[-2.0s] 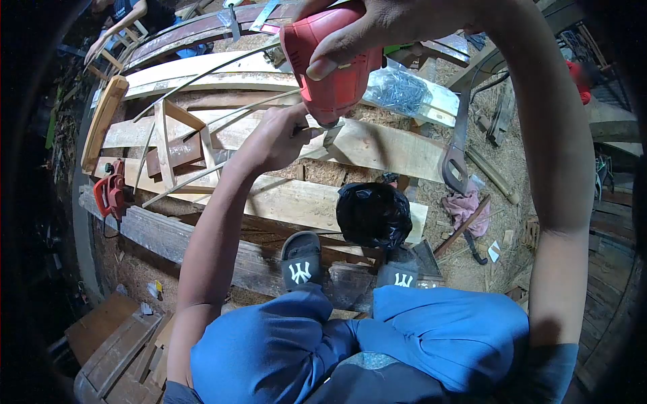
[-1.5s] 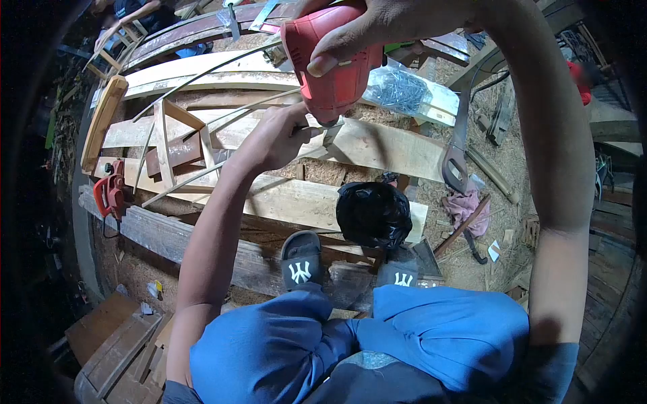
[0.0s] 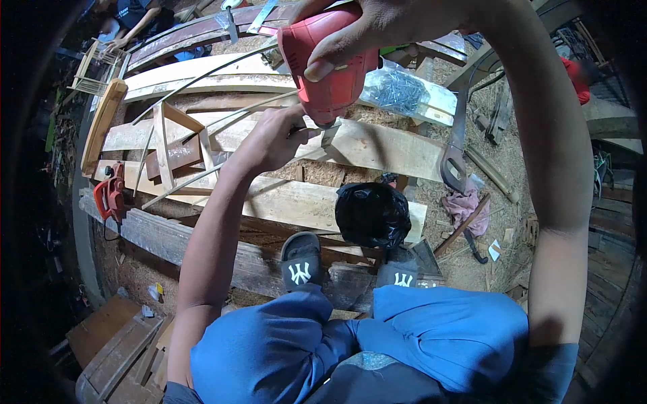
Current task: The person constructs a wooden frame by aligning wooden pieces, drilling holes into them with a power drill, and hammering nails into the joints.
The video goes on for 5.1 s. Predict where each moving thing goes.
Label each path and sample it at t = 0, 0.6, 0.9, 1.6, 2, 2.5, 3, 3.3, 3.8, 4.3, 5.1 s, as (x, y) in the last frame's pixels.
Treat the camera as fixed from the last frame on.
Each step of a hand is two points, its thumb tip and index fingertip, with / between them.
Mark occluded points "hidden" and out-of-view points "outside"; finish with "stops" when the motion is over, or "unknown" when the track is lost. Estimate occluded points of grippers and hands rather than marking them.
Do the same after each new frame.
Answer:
right hand: (320, 86)/(314, 41) (319, 86)/(325, 53) (293, 84)/(321, 47) (329, 78)/(317, 51) (328, 68)/(313, 43) (333, 89)/(314, 36) (328, 82)/(314, 41) (328, 85)/(314, 54) (322, 73)/(312, 52) (328, 80)/(316, 59) (323, 86)/(315, 35)

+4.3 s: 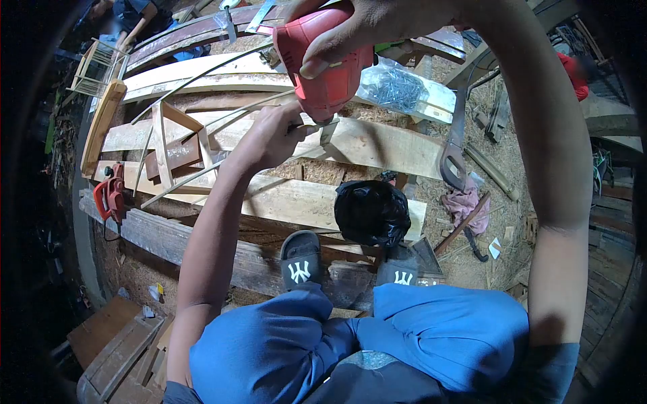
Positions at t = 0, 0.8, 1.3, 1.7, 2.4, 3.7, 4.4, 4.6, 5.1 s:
red power drill: (325, 59) (325, 60) (348, 61) (413, 44) (413, 126) (396, 139) stops
left hand: (306, 128)/(315, 112) (306, 129)/(317, 112) (309, 131)/(321, 111) (310, 131)/(318, 113) (313, 137)/(319, 116) (301, 145)/(320, 114) (303, 154)/(320, 118) (303, 163)/(321, 122) (299, 177)/(321, 131)
right hand: (323, 76)/(312, 56) (318, 82)/(311, 33) (347, 75)/(326, 29) (429, 47)/(418, 9) (428, 117)/(418, 124) (409, 136)/(421, 126) (411, 137)/(424, 120) unknown

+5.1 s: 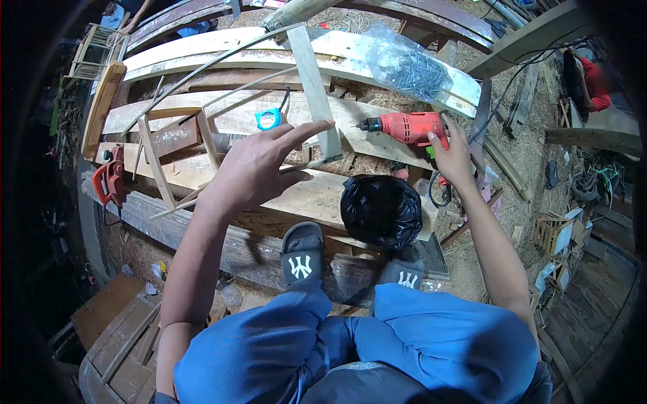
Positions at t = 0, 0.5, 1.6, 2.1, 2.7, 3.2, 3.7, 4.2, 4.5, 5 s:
wooden frame with thin rods: (234, 112) (233, 107) (235, 95) (236, 93) (236, 92) (237, 91) (236, 91) (240, 86) (243, 94) (247, 98)
left hand: (301, 175)/(329, 122) (306, 163)/(330, 117) (316, 126)/(331, 92) (318, 120)/(334, 84) (313, 115)/(317, 94) (310, 117)/(315, 102) (299, 119)/(302, 107) (312, 102)/(311, 90) (317, 124)/(313, 116) (317, 136)/(315, 126)

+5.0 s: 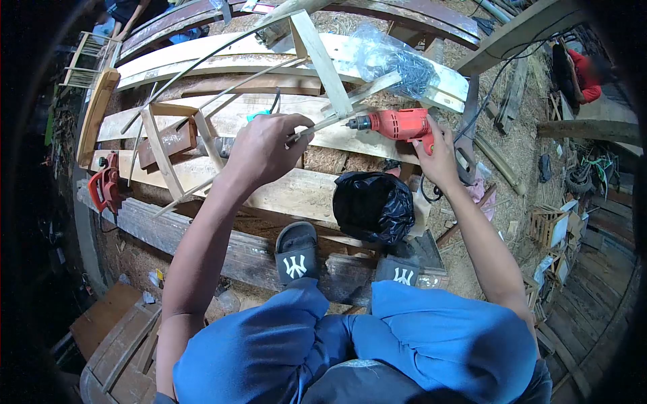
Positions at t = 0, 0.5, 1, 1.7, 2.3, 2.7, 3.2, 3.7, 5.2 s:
wooden frame with thin rods: (239, 102) (239, 105) (232, 116) stops
left hand: (307, 134)/(305, 124) (316, 141)/(309, 124) (283, 143)/(265, 92) (256, 187)/(239, 133) (190, 263)/(143, 224) (120, 373)/(65, 349) outside/(123, 401) outside (542, 274)/(529, 268)
right hand: (416, 140)/(430, 113) (417, 139)/(430, 113) (399, 119)/(411, 80) (394, 111)/(401, 66) (438, 194)/(477, 104) unknown

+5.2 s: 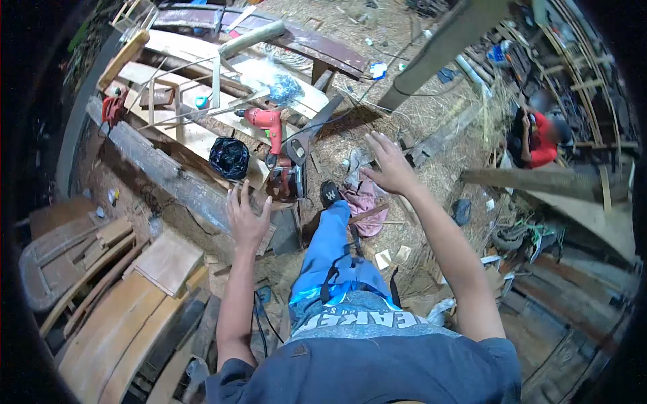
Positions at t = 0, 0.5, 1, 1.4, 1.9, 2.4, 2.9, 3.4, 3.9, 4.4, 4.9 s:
left hand: (269, 199)/(245, 179) (275, 164)/(251, 146) (307, 193)/(279, 181) (341, 208)/(313, 201) (342, 217)/(315, 211) (320, 187)/(303, 180) (289, 157)/(274, 156) (286, 168)/(271, 168) (283, 165)/(269, 164) (284, 168)/(271, 167) (288, 170)/(275, 168)
right hand: (363, 168)/(369, 132) (364, 120)/(363, 88) (377, 108)/(368, 80) (396, 119)/(386, 92) (387, 138)/(374, 113) (351, 151)/(342, 135) (310, 134)/(305, 119) (301, 135)/(296, 123) (291, 132)/(282, 122) (292, 130)/(283, 122) (306, 122)/(304, 118)

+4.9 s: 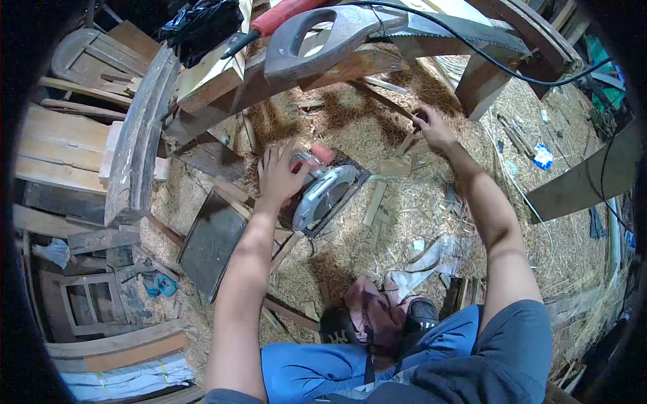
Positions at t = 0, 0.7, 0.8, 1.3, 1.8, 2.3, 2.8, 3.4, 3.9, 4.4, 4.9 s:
wooden strip with short end piece: (386, 102) (335, 146) (339, 148) (356, 126) (358, 126) (352, 120) (347, 125) (332, 130) (328, 144) (329, 132) (255, 119)
short flat wooden slat: hidden hidden hidden hidden hidden (392, 94) (393, 93) (413, 95) (408, 115) (405, 125) (455, 169)
left hand: (309, 159)/(292, 135) (294, 139)/(285, 133) (299, 141)/(293, 136) (323, 134)/(320, 125) (308, 135)/(305, 131) (303, 134)/(298, 123) (294, 141)/(290, 131) (294, 143)/(289, 134) (295, 148)/(294, 140) (298, 149)/(297, 142) (237, 192)/(237, 180)
right hand: (412, 115)/(412, 109) (389, 141)/(386, 137) (391, 142)/(388, 138) (406, 111)/(405, 109) (389, 100)/(396, 84) (394, 103)/(396, 91) (391, 99)/(395, 97) (420, 104)/(417, 104) (433, 116)/(430, 118) (430, 124)/(420, 120) (480, 183)/(472, 179)

